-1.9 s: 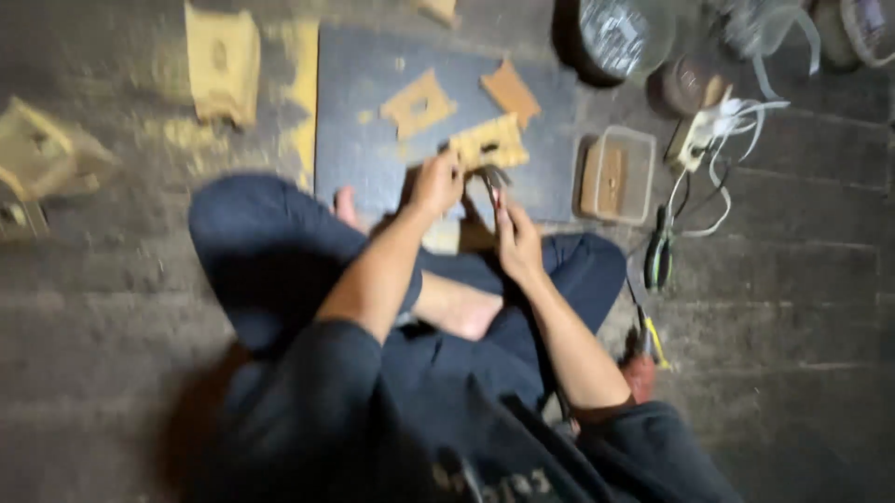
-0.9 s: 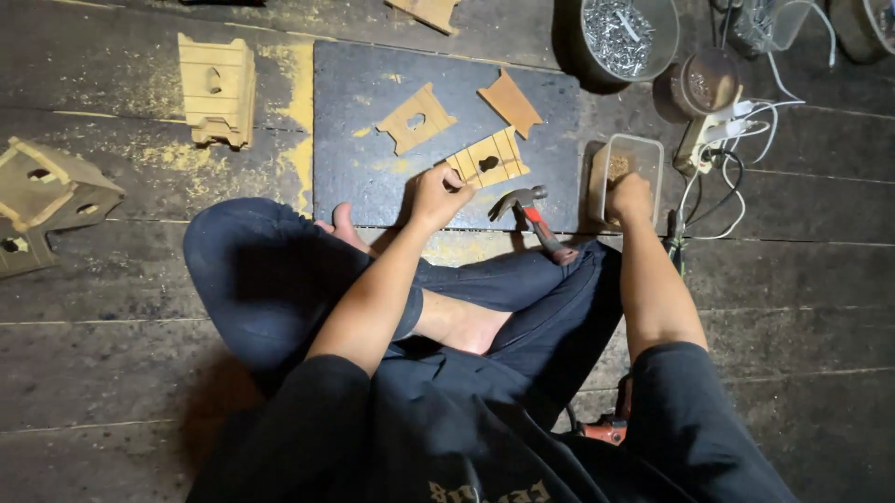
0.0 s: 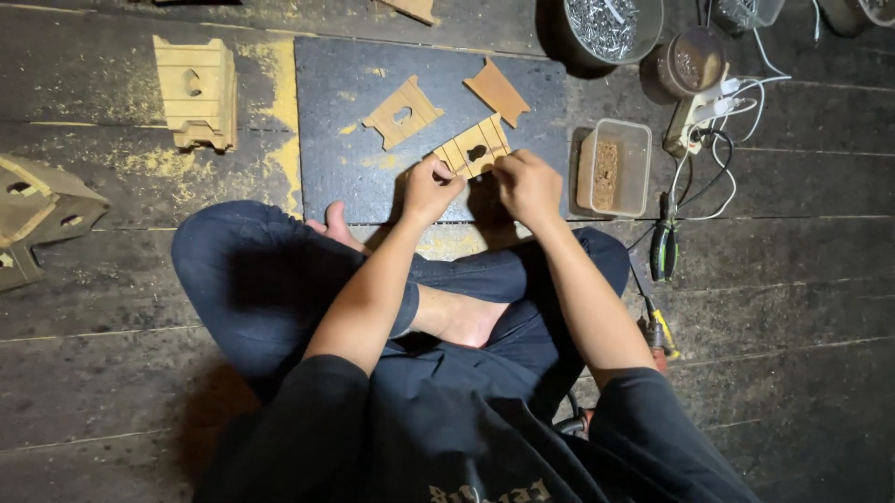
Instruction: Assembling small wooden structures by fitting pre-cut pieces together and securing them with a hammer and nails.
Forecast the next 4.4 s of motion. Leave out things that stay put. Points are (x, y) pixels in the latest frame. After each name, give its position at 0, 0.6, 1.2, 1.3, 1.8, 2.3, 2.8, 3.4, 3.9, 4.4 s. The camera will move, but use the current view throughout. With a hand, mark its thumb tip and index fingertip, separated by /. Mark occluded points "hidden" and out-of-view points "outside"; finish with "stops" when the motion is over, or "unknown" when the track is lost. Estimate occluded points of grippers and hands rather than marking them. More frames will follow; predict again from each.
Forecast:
right hand: (495, 172)/(493, 171) (481, 171)/(485, 175) (489, 173)/(488, 176) (488, 179)/(488, 182) (490, 173)/(488, 170) (493, 178)/(492, 179) (493, 179)/(497, 182) (501, 183)/(498, 184) (497, 176)/(497, 181) (496, 191)/(514, 181)

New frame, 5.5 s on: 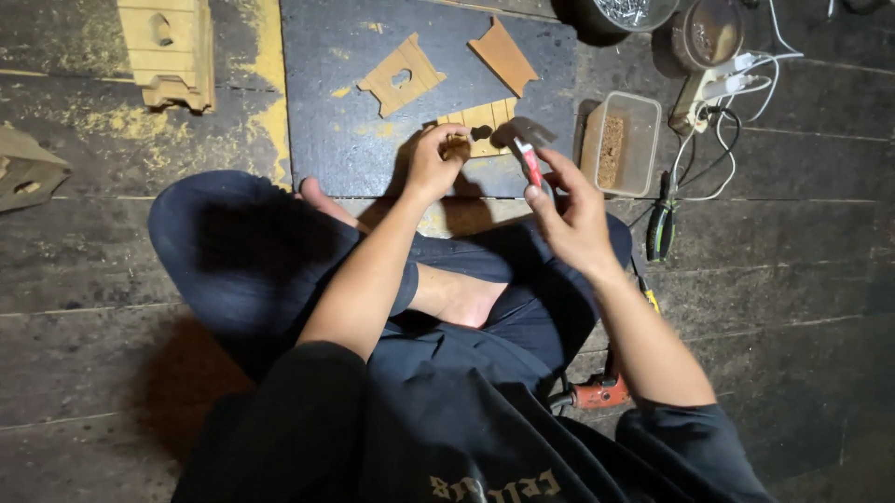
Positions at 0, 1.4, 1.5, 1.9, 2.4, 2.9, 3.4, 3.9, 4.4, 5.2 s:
claw hammer with red and black handle: (530, 162) (505, 176) (505, 165) (522, 159) (529, 172) (556, 159) (565, 160) stops
grooved wooden panel assembly with hole: (478, 131) (479, 131) (476, 125) (471, 125) (480, 130) (495, 191) (439, 142) (400, 130) (388, 115) (494, 121)
plain notched wooden panel: (502, 56) (502, 56) (502, 56) (502, 56) (502, 56) (502, 56) (502, 56) (492, 65) (460, 137) (489, 160)
left hand: (466, 153)/(471, 135) (461, 151)/(468, 132) (459, 153)/(469, 135) (466, 149)/(470, 129) (466, 151)/(455, 130) (474, 195)/(483, 139) (479, 198)/(417, 124) (434, 166)/(381, 118) (427, 155)/(362, 104) (463, 157)/(505, 96)
right hand: (532, 187)/(539, 146) (513, 195)/(506, 179) (516, 190)/(507, 171) (533, 193)/(520, 187) (541, 201)/(538, 184) (557, 158)/(567, 139) (468, 132)/(446, 155) (495, 100)/(527, 74) (465, 174)/(476, 138) (489, 170)/(537, 119)

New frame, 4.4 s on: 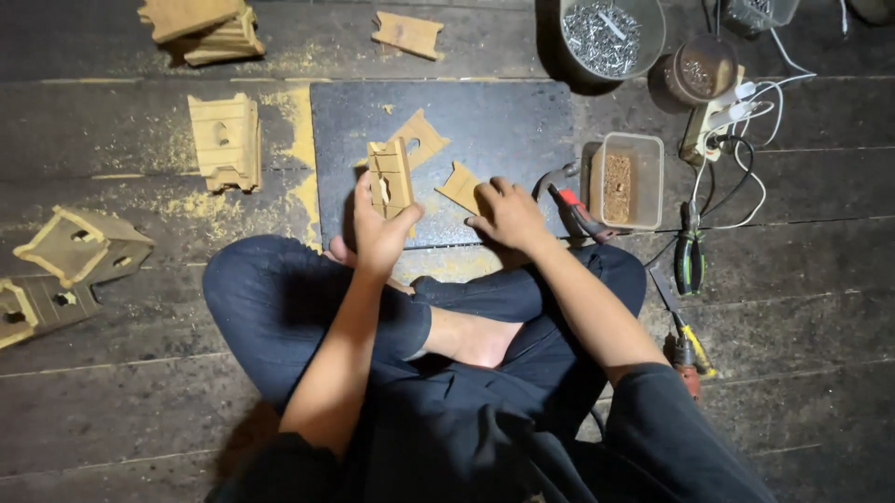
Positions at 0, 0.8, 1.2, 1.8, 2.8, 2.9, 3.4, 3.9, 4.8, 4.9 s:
grooved wooden panel assembly with hole: (390, 177) (490, 172) (485, 184) (470, 191) (470, 185) (469, 183) (467, 185) (469, 185) stops
plain notched wooden panel: (464, 189) (489, 207) (481, 216) hidden hidden hidden hidden hidden hidden hidden
left hand: (425, 207)/(370, 171) (466, 206)/(498, 150) (472, 211)/(472, 141) (453, 211)/(432, 169) (450, 208)/(430, 190) (445, 204)/(429, 191) (436, 203)/(424, 198) (440, 206)/(429, 204) (464, 210)/(459, 189) (477, 215)/(482, 196)
right hand: (471, 221)/(479, 189) (490, 216)/(528, 166) (487, 215)/(501, 204) (486, 218)/(496, 202) (490, 212)/(494, 201) (494, 209)/(494, 200) (493, 212)/(501, 204) stops

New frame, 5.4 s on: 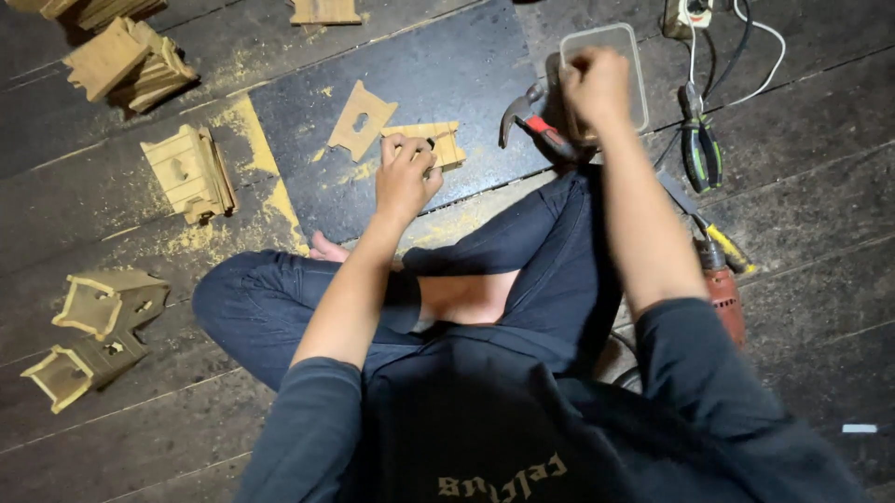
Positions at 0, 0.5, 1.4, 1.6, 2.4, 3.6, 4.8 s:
claw hammer with red and black handle: (538, 127) (538, 127) (538, 127) (538, 127) (538, 127) (532, 123) (486, 162)
right hand: (576, 69)/(566, 63) (589, 97)/(587, 93) (459, 155)/(446, 124) (456, 158)/(446, 131) (457, 170)/(441, 136) (545, 142)/(548, 120) (494, 179)/(488, 162)

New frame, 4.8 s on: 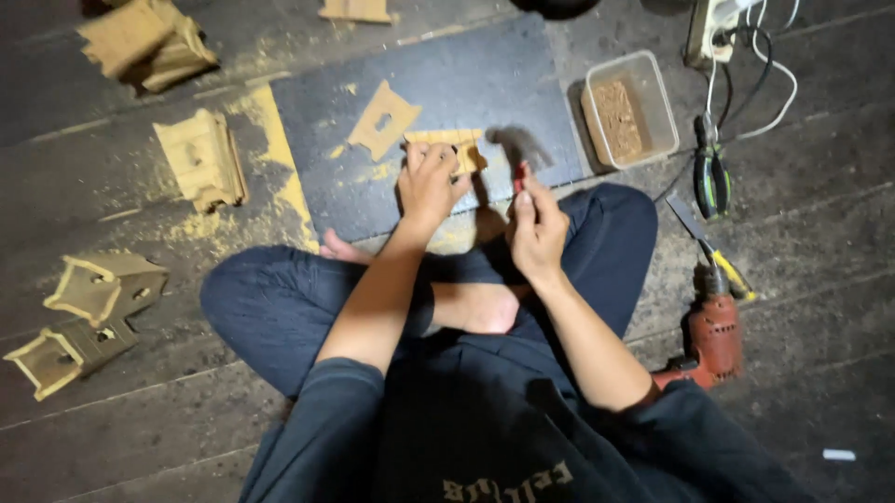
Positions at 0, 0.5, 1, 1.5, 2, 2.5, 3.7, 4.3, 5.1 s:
claw hammer with red and black handle: (520, 175) (499, 187) (535, 181) (507, 183) (521, 177) (525, 128) (513, 126) stops
left hand: (468, 179)/(452, 175) (467, 175)/(452, 173) (464, 177)/(452, 174) (461, 179)/(450, 176) (458, 178)/(450, 177) (432, 175)/(418, 157) (436, 153)/(421, 143) (434, 177)/(418, 164) (445, 180)/(428, 175)
right hand: (527, 192)/(521, 175) (505, 206)/(499, 190) (534, 211)/(538, 190) (512, 204)/(508, 184) (526, 204)/(519, 190) (529, 145)/(530, 130) (624, 115)/(626, 109) (645, 98)/(645, 97) (505, 150)/(505, 133)

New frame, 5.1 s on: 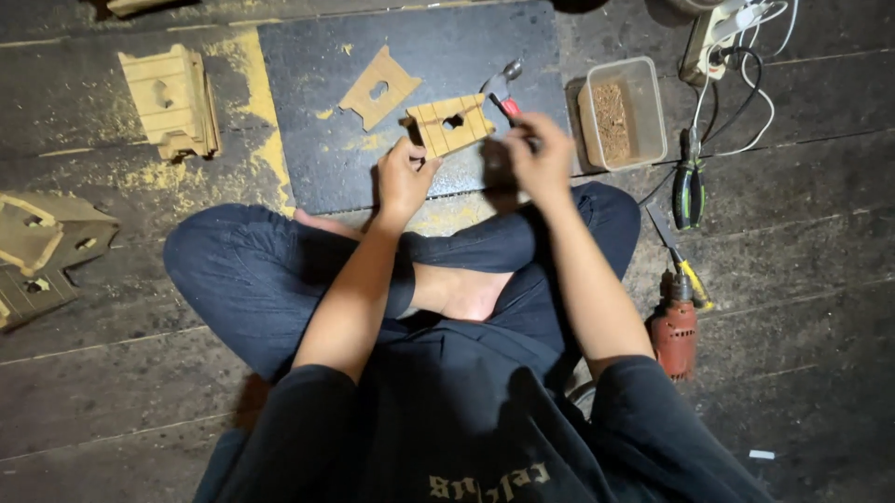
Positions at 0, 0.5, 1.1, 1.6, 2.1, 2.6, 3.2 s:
claw hammer with red and black handle: (509, 109) (509, 109) (509, 109) (512, 106) (474, 157) (482, 148) (479, 161)
right hand: (506, 137)/(510, 119) (444, 150)/(444, 133) (452, 181)/(436, 149) (512, 133)/(517, 118) (478, 177)/(474, 159) (493, 164)/(484, 175) (489, 176)/(481, 164)

